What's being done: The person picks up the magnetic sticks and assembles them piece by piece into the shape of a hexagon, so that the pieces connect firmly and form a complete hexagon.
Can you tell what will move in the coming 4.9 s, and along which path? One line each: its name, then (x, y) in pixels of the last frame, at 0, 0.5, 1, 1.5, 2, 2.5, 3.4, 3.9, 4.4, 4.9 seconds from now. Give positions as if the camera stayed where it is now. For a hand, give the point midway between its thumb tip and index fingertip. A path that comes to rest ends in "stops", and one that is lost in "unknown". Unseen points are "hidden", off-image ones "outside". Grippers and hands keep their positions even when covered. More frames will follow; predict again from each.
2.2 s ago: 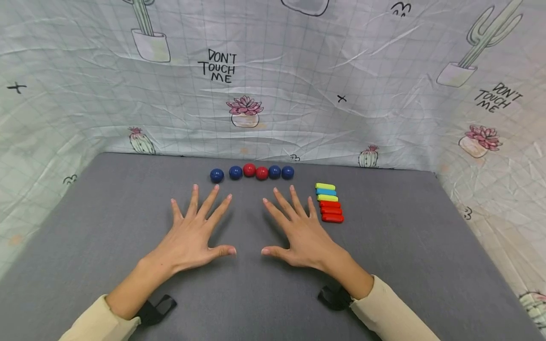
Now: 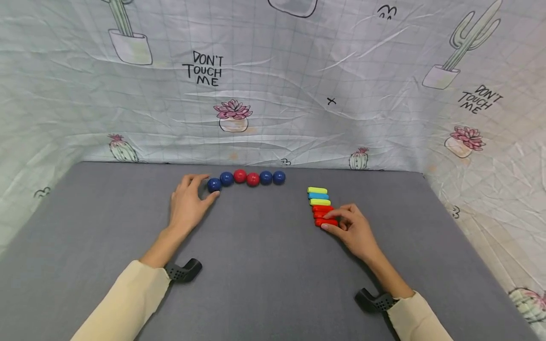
blue magnetic ball: (214, 185) (213, 185) (210, 184) (227, 206) (242, 229) (246, 236) (245, 237) (245, 237) (245, 237) (239, 246)
red magnetic stick: (327, 223) (326, 222) (327, 221) (313, 216) (285, 219) (271, 228) (266, 234) (266, 233) (266, 234) (260, 238)
left hand: (212, 185) (214, 184) (211, 182) (229, 205) (246, 230) (248, 236) (249, 239) stops
right hand: (323, 223) (323, 224) (324, 223) (308, 217) (279, 221) (264, 229) (261, 235) (260, 233) (260, 233) (256, 238)

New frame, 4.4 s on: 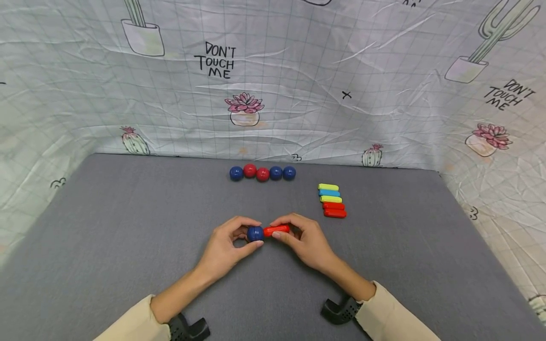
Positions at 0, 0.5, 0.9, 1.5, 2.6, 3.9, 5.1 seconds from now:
blue magnetic ball: (255, 234) (249, 242) (238, 239) (233, 238) (232, 239) (235, 241) (236, 242)
red magnetic stick: (276, 231) (270, 235) (258, 228) (251, 225) (251, 226) (253, 228) (255, 231)
blue magnetic ball: (290, 172) (290, 172) (290, 172) (289, 171) (293, 179) (279, 211) (272, 218)
left hand: (259, 235) (261, 237) (256, 227) (251, 226) (252, 226) (255, 229) (256, 231)
right hand: (271, 230) (266, 234) (266, 213) (281, 167) (287, 176) (272, 211) (266, 217)

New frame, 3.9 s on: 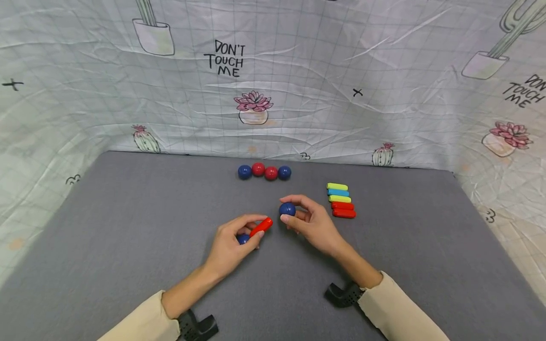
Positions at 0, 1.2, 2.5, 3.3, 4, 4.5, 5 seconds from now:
blue magnetic ball: (243, 240) (245, 241) (249, 260) (253, 274) stops
red magnetic stick: (262, 227) (264, 230) (262, 242) (260, 252) stops
blue magnetic ball: (288, 210) (281, 217) (274, 222) (268, 227) stops
right hand: (280, 210) (274, 216) (272, 221) (280, 223) (345, 215) stops

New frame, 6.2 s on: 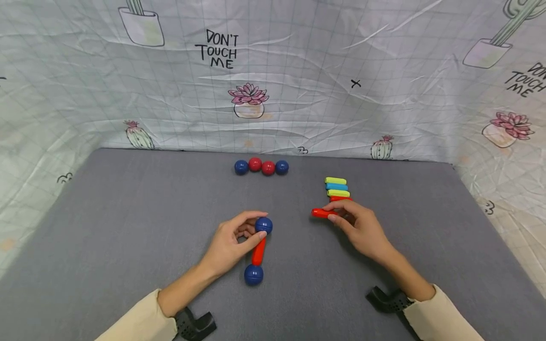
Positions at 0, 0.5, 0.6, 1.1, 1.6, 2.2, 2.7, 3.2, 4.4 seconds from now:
blue magnetic ball: (253, 275) (254, 273) (254, 273) (254, 273) (258, 273) (268, 273) (266, 278) (267, 282) (257, 284)
blue magnetic ball: (264, 226) (262, 225) (263, 224) (262, 225) (261, 224) (258, 224) (256, 229) (252, 237) (249, 237)
red magnetic stick: (324, 214) (297, 213) (294, 213) (284, 215) (280, 216) (271, 211) (269, 213) (260, 215) (259, 217)
left hand: (264, 227) (262, 225) (262, 225) (262, 225) (261, 225) (260, 225) (258, 222) stops
right hand: (326, 215) (298, 214) (295, 214) (285, 215) (281, 212) (273, 204) (268, 206) (257, 207) (281, 166)

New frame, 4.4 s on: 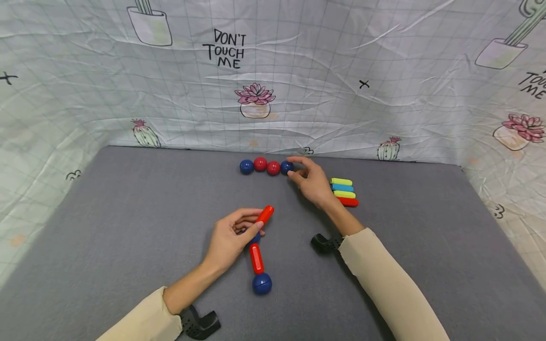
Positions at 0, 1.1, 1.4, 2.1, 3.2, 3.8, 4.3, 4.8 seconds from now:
blue magnetic ball: (262, 284) (249, 286) (249, 287) (249, 286) (249, 286) (261, 304) (264, 312) (268, 310)
red magnetic stick: (257, 259) (250, 261) (250, 261) (250, 261) (249, 261) (255, 278) (257, 285) (257, 285)
blue magnetic ball: (254, 238) (247, 234) (247, 234) (247, 234) (247, 234) (251, 253) (249, 261) (247, 263)
red magnetic stick: (264, 218) (266, 221) (266, 221) (266, 220) (266, 221) (264, 235) (260, 242) (256, 243)
blue magnetic ball: (287, 168) (290, 170) (292, 172) (291, 198) (282, 208) (277, 216) (271, 221) (265, 219)
right hand: (287, 166) (286, 167) (290, 170) (292, 193) (282, 203) (276, 213) stops

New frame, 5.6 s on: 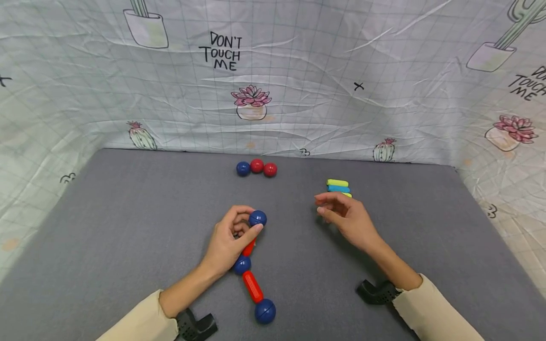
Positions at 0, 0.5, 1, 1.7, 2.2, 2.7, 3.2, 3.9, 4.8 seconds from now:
blue magnetic ball: (265, 311) (266, 309) (267, 308) (267, 309) (267, 310) (268, 309) (268, 310) (268, 311) (283, 306)
blue magnetic ball: (258, 220) (256, 218) (256, 218) (257, 219) (256, 220) (257, 220) (258, 220) (258, 220) (244, 225)
red magnetic stick: (343, 203) (343, 203) (343, 203) (341, 206) (341, 207) (321, 205) (295, 212) (279, 216) (263, 214)
right hand: (316, 206) (347, 202) (348, 206) (346, 207) (346, 207) (324, 204) (298, 211) (281, 214) (265, 209)

